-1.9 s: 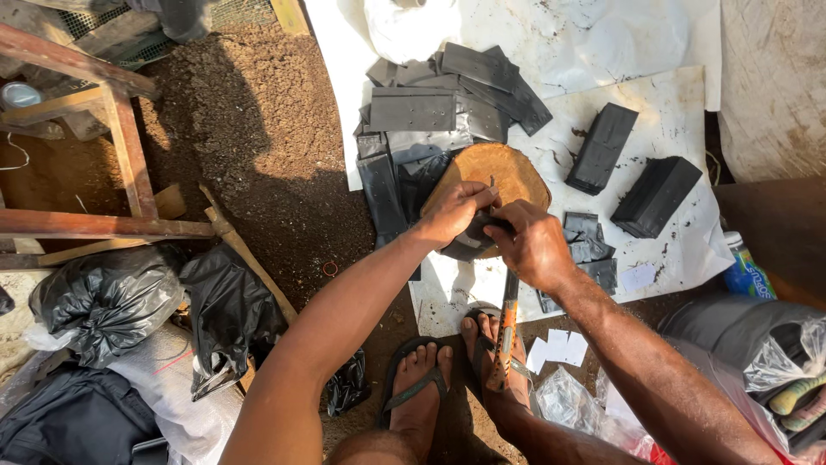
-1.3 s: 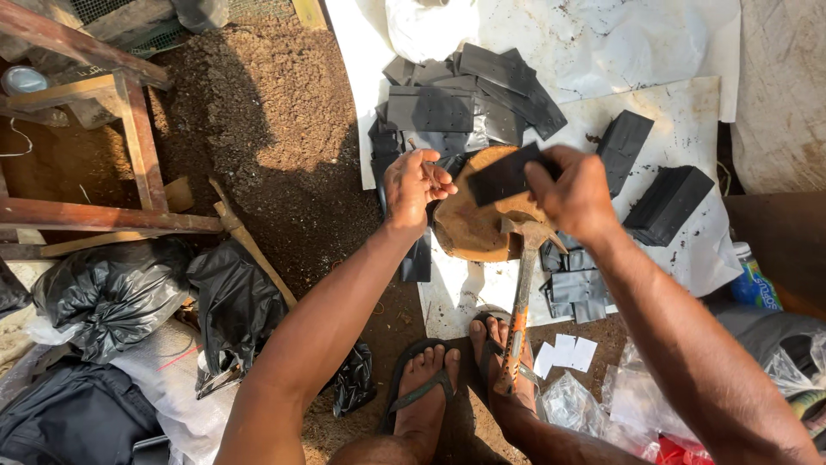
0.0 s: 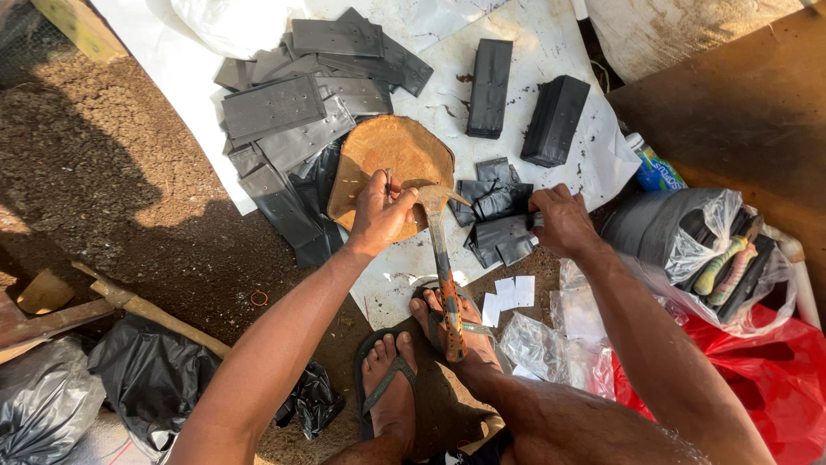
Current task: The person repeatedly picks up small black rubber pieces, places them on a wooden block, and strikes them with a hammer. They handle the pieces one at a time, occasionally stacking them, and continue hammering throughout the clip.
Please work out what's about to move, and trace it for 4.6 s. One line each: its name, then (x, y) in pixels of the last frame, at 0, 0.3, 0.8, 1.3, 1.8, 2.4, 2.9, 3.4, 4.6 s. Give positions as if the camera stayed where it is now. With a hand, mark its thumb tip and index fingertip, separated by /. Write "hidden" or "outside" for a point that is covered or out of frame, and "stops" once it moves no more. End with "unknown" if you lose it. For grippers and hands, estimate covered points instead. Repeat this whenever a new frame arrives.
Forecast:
claw hammer with orange handle: (443, 267) (443, 267) (443, 267) (443, 267) (450, 263) (448, 265) (448, 264) (455, 266) (511, 182)
small metal nail: (388, 181) (377, 182) (346, 175) (315, 169) (400, 147) (402, 151) (406, 153) (400, 155) (409, 159)
flat black rectangular piece: (506, 229) (509, 229) (415, 161) (385, 172) (403, 162) (401, 162) (384, 169) stops
left hand: (414, 192)/(399, 193) (401, 183)/(384, 195) (383, 177)/(365, 182) (324, 173)/(323, 168) (402, 145)/(403, 140) (400, 147)/(399, 143) (407, 153)/(407, 148) (401, 153)/(399, 147) (400, 166)/(407, 149)
right hand: (536, 236)/(532, 208) (541, 227)/(535, 215) (443, 159)/(441, 153) (465, 148)/(471, 151) (442, 261)/(464, 265) (441, 267)/(459, 268) (435, 272)/(446, 272) (444, 266)/(444, 266) (489, 177)/(493, 164)

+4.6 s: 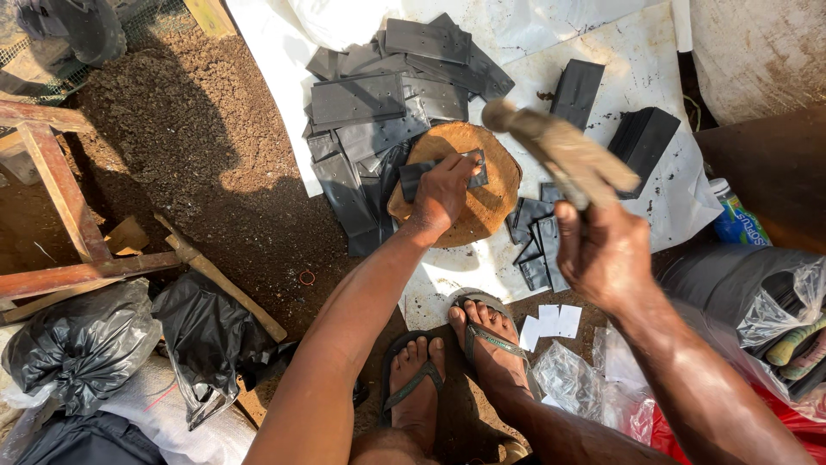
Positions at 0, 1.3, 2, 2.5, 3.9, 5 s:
claw hammer with orange handle: (585, 207) (490, 287) (490, 287) (490, 287) (490, 287) (501, 285)
small metal nail: (475, 167) hidden hidden hidden (441, 201) (463, 156)
flat black rectangular piece: (445, 174) (444, 221) (368, 112) stops
flat black rectangular piece: hidden hidden hidden (559, 241) (517, 204) (462, 167)
left hand: (465, 172)/(475, 157) (437, 183)/(446, 190) (384, 209)/(386, 198) (452, 207)/(452, 209) (461, 209)/(462, 191) (460, 151)/(462, 141)
right hand: (562, 198)/(568, 186) (459, 237)/(470, 203) (453, 114)/(467, 96) (588, 262)/(561, 225) (551, 194)/(549, 182) (481, 274)/(492, 284)

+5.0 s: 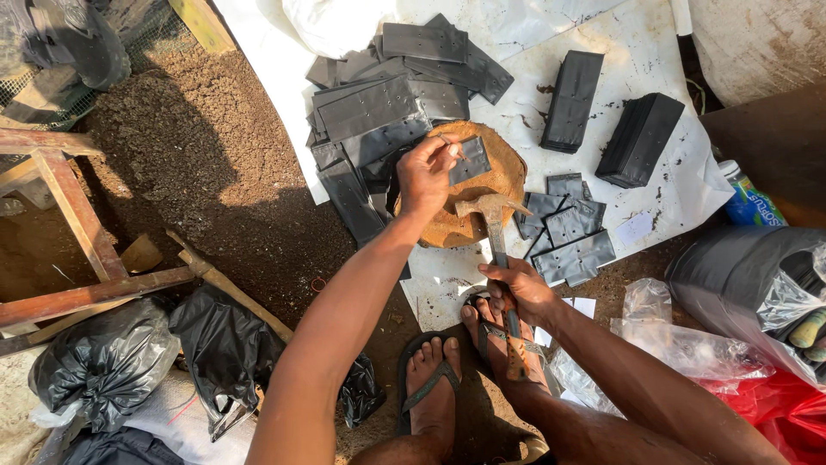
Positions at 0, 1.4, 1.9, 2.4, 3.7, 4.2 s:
claw hammer with orange handle: (503, 278) (505, 279) (529, 258) (534, 207) (547, 202) (533, 257)
small metal nail: (457, 151) (459, 151) hidden hidden hidden (410, 131)
flat black rectangular piece: (457, 163) (455, 162) (439, 170) (436, 174) (435, 175) (425, 151)
left hand: (454, 146)/(455, 137) (455, 144)/(457, 142) (459, 164)/(463, 150) (457, 163)/(464, 153) (460, 164)/(464, 154) (404, 133)/(416, 131)
right hand: (482, 267)/(494, 277) (486, 271)/(494, 278) (513, 249)/(519, 269) (514, 205)/(536, 204) (527, 201)/(550, 207) (513, 236)/(522, 264)

